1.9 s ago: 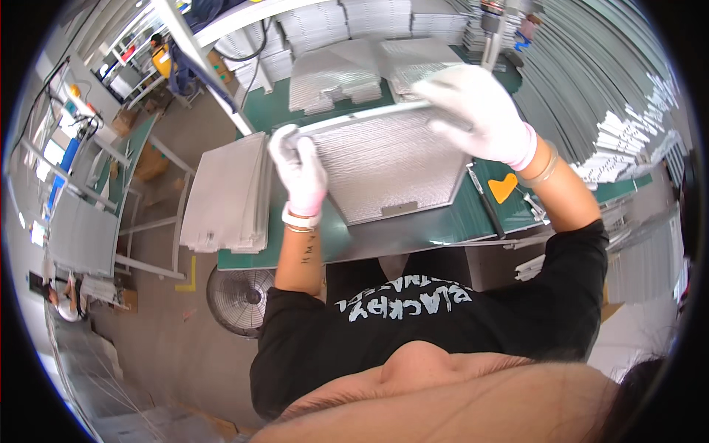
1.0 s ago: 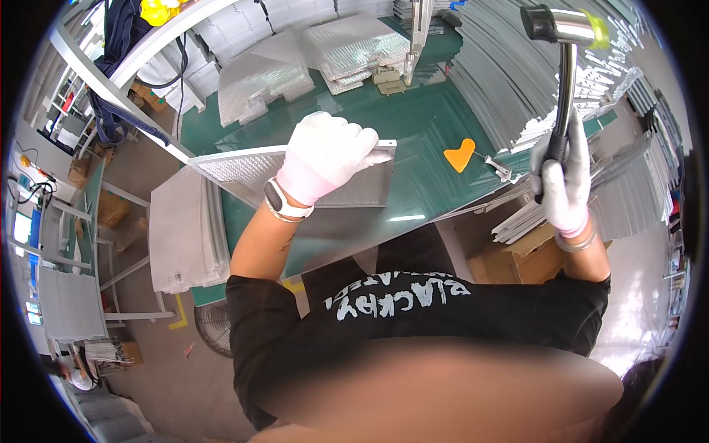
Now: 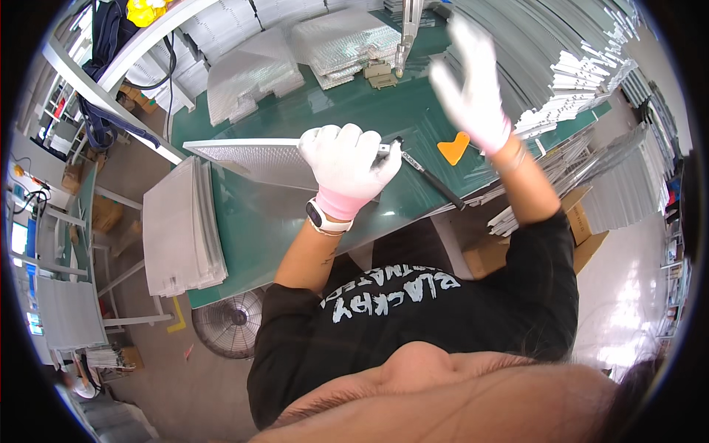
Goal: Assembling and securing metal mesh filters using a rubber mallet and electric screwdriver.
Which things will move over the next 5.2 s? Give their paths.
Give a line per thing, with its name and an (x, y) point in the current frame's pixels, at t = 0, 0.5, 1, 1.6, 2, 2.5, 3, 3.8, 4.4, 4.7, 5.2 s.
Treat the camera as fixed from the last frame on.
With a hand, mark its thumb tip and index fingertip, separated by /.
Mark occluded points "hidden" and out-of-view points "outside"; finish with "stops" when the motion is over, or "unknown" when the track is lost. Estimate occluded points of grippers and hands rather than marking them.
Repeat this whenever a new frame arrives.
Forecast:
framed metal mesh filter: (290, 166) (293, 149) (294, 146) (290, 142) (292, 143) (283, 148) (283, 155) (292, 149) (285, 157) stops
orange electric screwdriver with screw feeder: (411, 20) (393, 18) (363, 46) (382, 41) (438, 18) (423, 57) (437, 54) (433, 98) (442, 62) (449, 58) (422, 80)
left hand: (391, 144)/(372, 152) (393, 129)/(384, 129) (394, 134)/(386, 131) (396, 135)/(389, 125) (405, 137)/(383, 126) (396, 143)/(374, 130) (392, 155)/(374, 133) (400, 157)/(381, 134) (395, 158)/(380, 138) (393, 154)/(381, 133) (387, 153)/(377, 134)
right hand: (440, 64)/(453, 24) outside outside outside outside outside outside (491, 37)/outside outside outside outside

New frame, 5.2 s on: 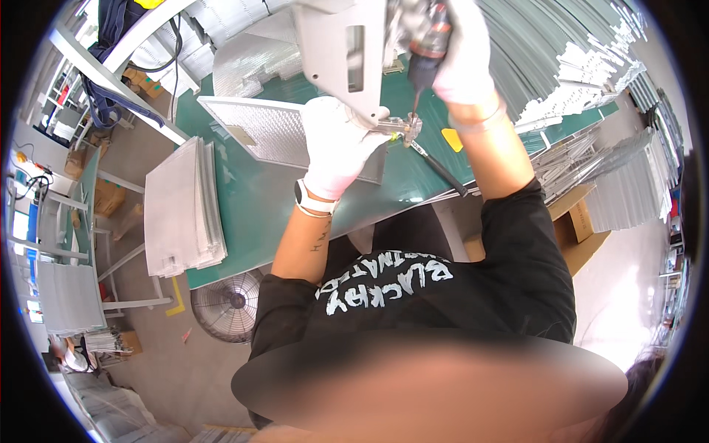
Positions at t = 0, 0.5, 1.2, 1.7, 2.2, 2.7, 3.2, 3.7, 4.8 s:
framed metal mesh filter: (286, 133) (284, 136) (290, 136) (289, 155) (287, 144) (285, 133) (313, 201) (350, 229) (381, 231)
orange electric screwdriver with screw feeder: (424, 58) (460, 19) (400, 7) (365, 35) (374, 34) (408, 2) (410, 25) (360, 94) (352, 152)
left hand: (389, 133)/(379, 114) (395, 137)/(385, 119) (396, 123)/(387, 117) (399, 125)/(391, 117) (394, 129)/(387, 119) (384, 131)/(376, 127) (321, 289)/(320, 286) (340, 218)/(324, 220) (368, 229)/(365, 205)

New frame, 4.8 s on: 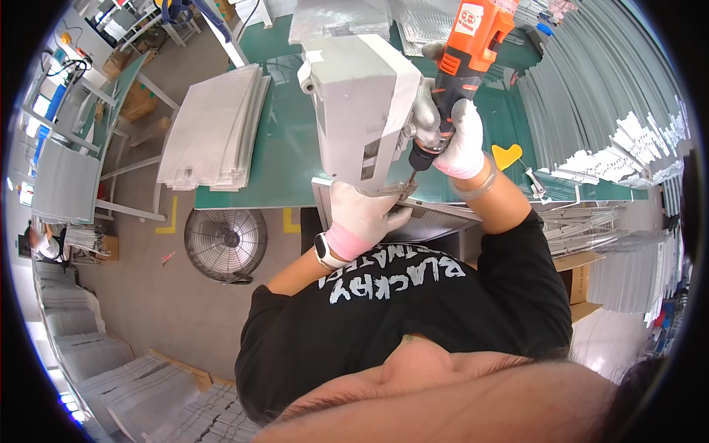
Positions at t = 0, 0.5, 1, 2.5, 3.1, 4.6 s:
framed metal mesh filter: (408, 216) (379, 192) (363, 164) (365, 165) (370, 150) (337, 151)
rubber mallet with yellow and black head: (474, 165) (474, 165) (474, 165) (431, 106) (467, 220) (497, 164)
orange electric screwdriver with screw feeder: (441, 116) (500, 37) outside stops
left hand: (405, 205)/(413, 180) (387, 166)/(374, 151) (336, 95)/(328, 77) (305, 237)/(301, 220) (350, 220)/(339, 186) (399, 134)/(408, 123)
right hand: (465, 103)/(410, 66) outside (570, 73)/(596, 55) (437, 133)/(437, 107) (479, 244)/(478, 218) (498, 207)/(505, 175)

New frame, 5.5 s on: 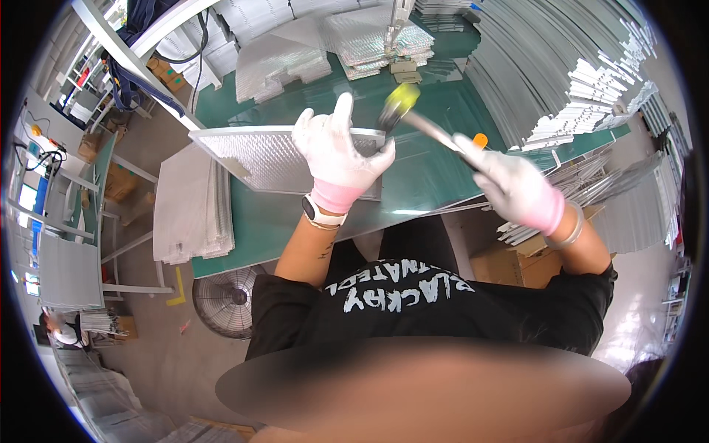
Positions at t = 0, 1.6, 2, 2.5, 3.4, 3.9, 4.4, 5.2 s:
notched metal mesh sheet: (188, 205) (193, 192) (189, 195) (194, 191) (308, 172) (318, 150) stops
left hand: (389, 139)/(350, 94) (206, 220)/(182, 223) (208, 225)/(184, 229) (209, 231)/(185, 227) (319, 204)/(298, 178) (267, 100)/(242, 87) (257, 81)/(245, 86) (222, 71)/(225, 71)

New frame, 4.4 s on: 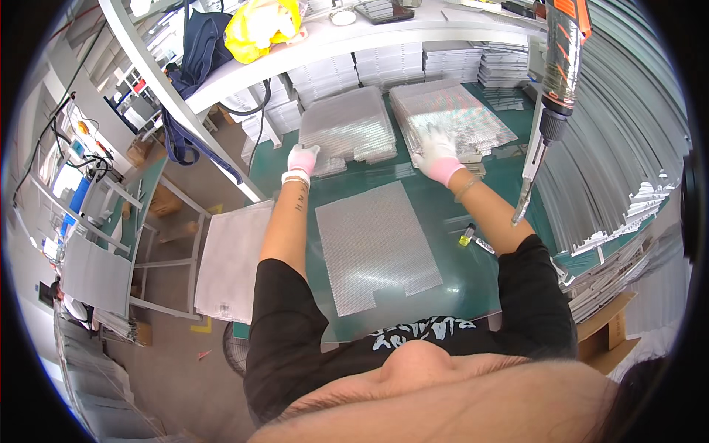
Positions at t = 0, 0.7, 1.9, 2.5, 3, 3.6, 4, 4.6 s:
notched metal mesh sheet: (347, 127) (347, 128) (329, 128) (369, 236) (374, 246) stops
notched metal mesh sheet: (449, 114) (449, 114) (449, 114) (449, 114) (449, 114) (449, 114) (442, 113) (389, 232)
left hand: (317, 150)/(304, 152) (282, 134)/(284, 133) (283, 144)/(273, 133) (353, 292)/(328, 269) (356, 294)/(335, 273) (355, 293)/(350, 267) (359, 288)/(337, 262) (337, 292)/(334, 276)
right hand: (417, 155)/(422, 127) (372, 111)/(377, 95) (377, 120)/(386, 81) (426, 270)/(430, 235) (425, 271)/(428, 240) (432, 195)/(446, 164) (463, 133)/(502, 115) (449, 258)/(465, 212)

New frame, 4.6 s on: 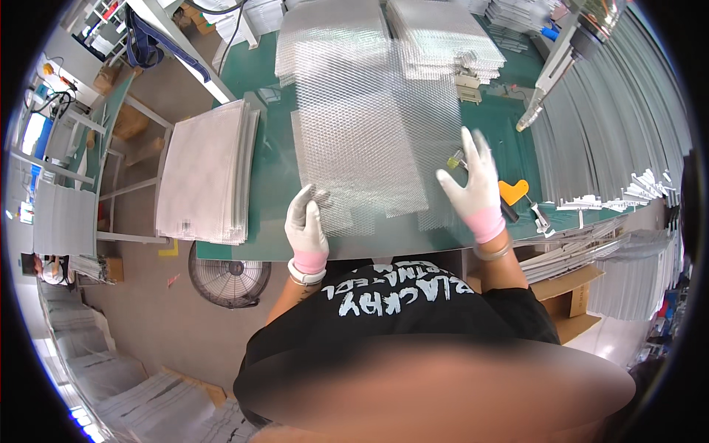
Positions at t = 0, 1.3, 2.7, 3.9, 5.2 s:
notched metal mesh sheet: (357, 158) (353, 157) (361, 182) (362, 183) (357, 198)
notched metal mesh sheet: (357, 158) (353, 157) (361, 182) (362, 183) (357, 198)
notched metal mesh sheet: (377, 138) (353, 157) (360, 182) (362, 183) (357, 198)
small grey-green filter latch: hidden (463, 82) (468, 84) (394, 280) (383, 273)
left hand: (311, 203)/(307, 185) (326, 218)/(315, 194) (332, 244)/(331, 215) (369, 293)/(363, 289) (350, 267)/(358, 258)
right hand: (439, 178)/(463, 132) (399, 176)/(410, 146) (464, 99)/(471, 97) (401, 278)/(396, 273) (390, 269)/(380, 267)

